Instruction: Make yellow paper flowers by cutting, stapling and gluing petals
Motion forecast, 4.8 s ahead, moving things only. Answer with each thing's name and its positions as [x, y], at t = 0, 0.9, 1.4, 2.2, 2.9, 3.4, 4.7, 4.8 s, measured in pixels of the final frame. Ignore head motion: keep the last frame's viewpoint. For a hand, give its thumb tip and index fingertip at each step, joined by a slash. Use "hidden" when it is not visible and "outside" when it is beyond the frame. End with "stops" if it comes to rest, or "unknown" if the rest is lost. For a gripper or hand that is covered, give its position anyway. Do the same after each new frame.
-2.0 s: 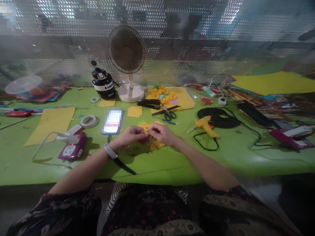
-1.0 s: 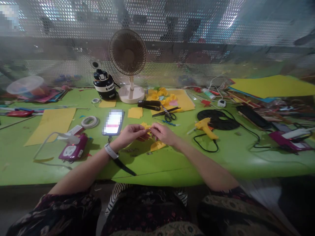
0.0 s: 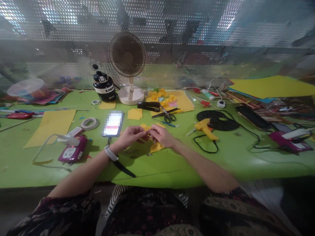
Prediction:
black-handled scissors: [167, 115] [167, 114] [167, 115] [152, 125] [148, 132] stops
small folded yellow paper petal: [148, 133] [145, 130] [144, 130] [137, 120] stops
left hand: [148, 133]/[146, 136] [146, 127]/[145, 130] [147, 128]/[146, 130] [138, 119]/[136, 121] stops
right hand: [147, 131]/[152, 135] [166, 117]/[168, 118] [169, 120]/[171, 120] [152, 132]/[155, 130] [145, 140]/[150, 134] [145, 138]/[150, 134] [144, 136]/[151, 135] [144, 136]/[151, 135]

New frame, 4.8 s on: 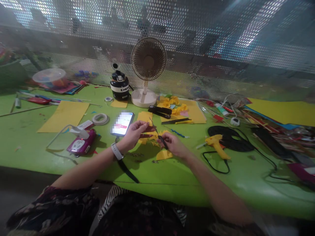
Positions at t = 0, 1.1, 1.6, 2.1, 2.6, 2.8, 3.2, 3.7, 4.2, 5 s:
black-handled scissors: [160, 137] [160, 137] [160, 137] [160, 136] [160, 136] [159, 135] [173, 128] [178, 127] stops
small folded yellow paper petal: [150, 123] [152, 125] [151, 125] [152, 126] [151, 126] [150, 126] [150, 127] [150, 128] [151, 133] [154, 138]
left hand: [150, 123]/[147, 126] [152, 125]/[149, 129] [151, 124]/[148, 128] [151, 126]/[149, 129] [151, 125]/[148, 129] [151, 124]/[148, 128] [147, 123]/[148, 126] [148, 125]/[150, 125] [149, 132]/[152, 127] [157, 139]/[156, 119]
right hand: [154, 142]/[160, 142] [155, 140]/[160, 142] [155, 140]/[160, 143] [155, 140]/[161, 142] [155, 140]/[161, 143] [155, 141]/[161, 142] [167, 128]/[172, 131] [176, 129]/[182, 130] [179, 130]/[182, 130] [154, 141]/[153, 144]

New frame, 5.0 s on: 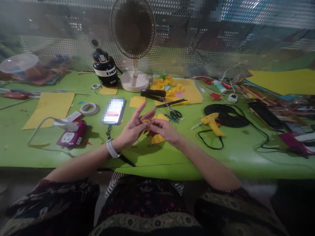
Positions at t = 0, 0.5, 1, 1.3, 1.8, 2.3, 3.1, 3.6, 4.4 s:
small folded yellow paper petal: [147, 123] [162, 116] [159, 121] [156, 122] stops
fan-shaped yellow paper petal: [158, 139] [160, 138] [155, 123] [154, 125] [153, 123] stops
left hand: [149, 124]/[147, 103] [158, 142]/[152, 137] [153, 128]/[147, 128] [154, 129]/[149, 120] [153, 126]/[150, 117] [154, 125]/[150, 128] stops
right hand: [146, 126]/[146, 129] [158, 112]/[162, 116] [156, 119]/[159, 120] [153, 122]/[158, 124] [155, 122]/[156, 117] stops

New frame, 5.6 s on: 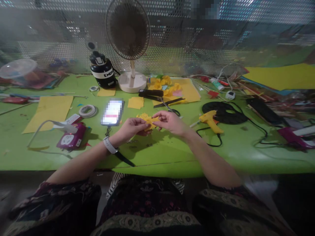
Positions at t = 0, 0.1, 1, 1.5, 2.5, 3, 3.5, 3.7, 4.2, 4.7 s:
black stapler: [151, 94] [151, 94] [151, 94] [152, 95] [124, 119] [132, 131] [134, 132] [135, 133] [136, 136] [134, 135]
small folded yellow paper petal: [152, 121] [152, 121] [153, 119] [158, 118] [155, 119] [156, 123] [154, 126] [153, 128] [153, 131] [153, 131]
fan-shaped yellow paper petal: [150, 123] [150, 123] [150, 121] [155, 118] [151, 119] [152, 124] [151, 126] [151, 130] [151, 134] [151, 134]
left hand: [151, 126]/[148, 127] [151, 125]/[148, 127] [147, 124]/[144, 123] [145, 96]/[146, 86] [121, 124]/[117, 119] [130, 135]/[125, 131] [133, 137]/[127, 134] [134, 138]/[128, 135] [137, 139]/[136, 132] [147, 151]/[145, 139]
right hand: [152, 124]/[152, 119] [152, 124]/[152, 119] [153, 122]/[158, 123] [157, 119]/[163, 119] [156, 118]/[157, 112] [157, 125]/[156, 118] [154, 128]/[153, 121] [151, 131]/[150, 123] [150, 133]/[148, 126] [149, 133]/[148, 127]

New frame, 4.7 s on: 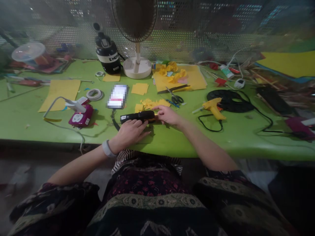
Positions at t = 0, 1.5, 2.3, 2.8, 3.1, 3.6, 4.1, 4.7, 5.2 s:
left hand: [150, 132]/[148, 122] [148, 132]/[146, 124] [149, 129]/[146, 126] [148, 130]/[146, 126] [140, 119]/[138, 119] [143, 119]/[143, 112] [143, 120]/[142, 112] [153, 105]/[145, 113] [155, 104]/[150, 111]

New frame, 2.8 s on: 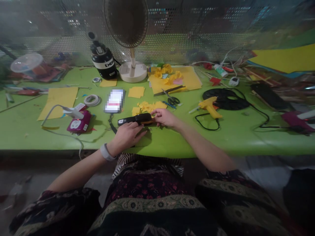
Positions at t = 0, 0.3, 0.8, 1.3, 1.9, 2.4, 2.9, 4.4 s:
left hand: [145, 132]/[143, 128] [137, 122]/[135, 122] [140, 122]/[140, 115] [140, 123]/[139, 115] [149, 107]/[142, 116] [151, 107]/[147, 113] unknown

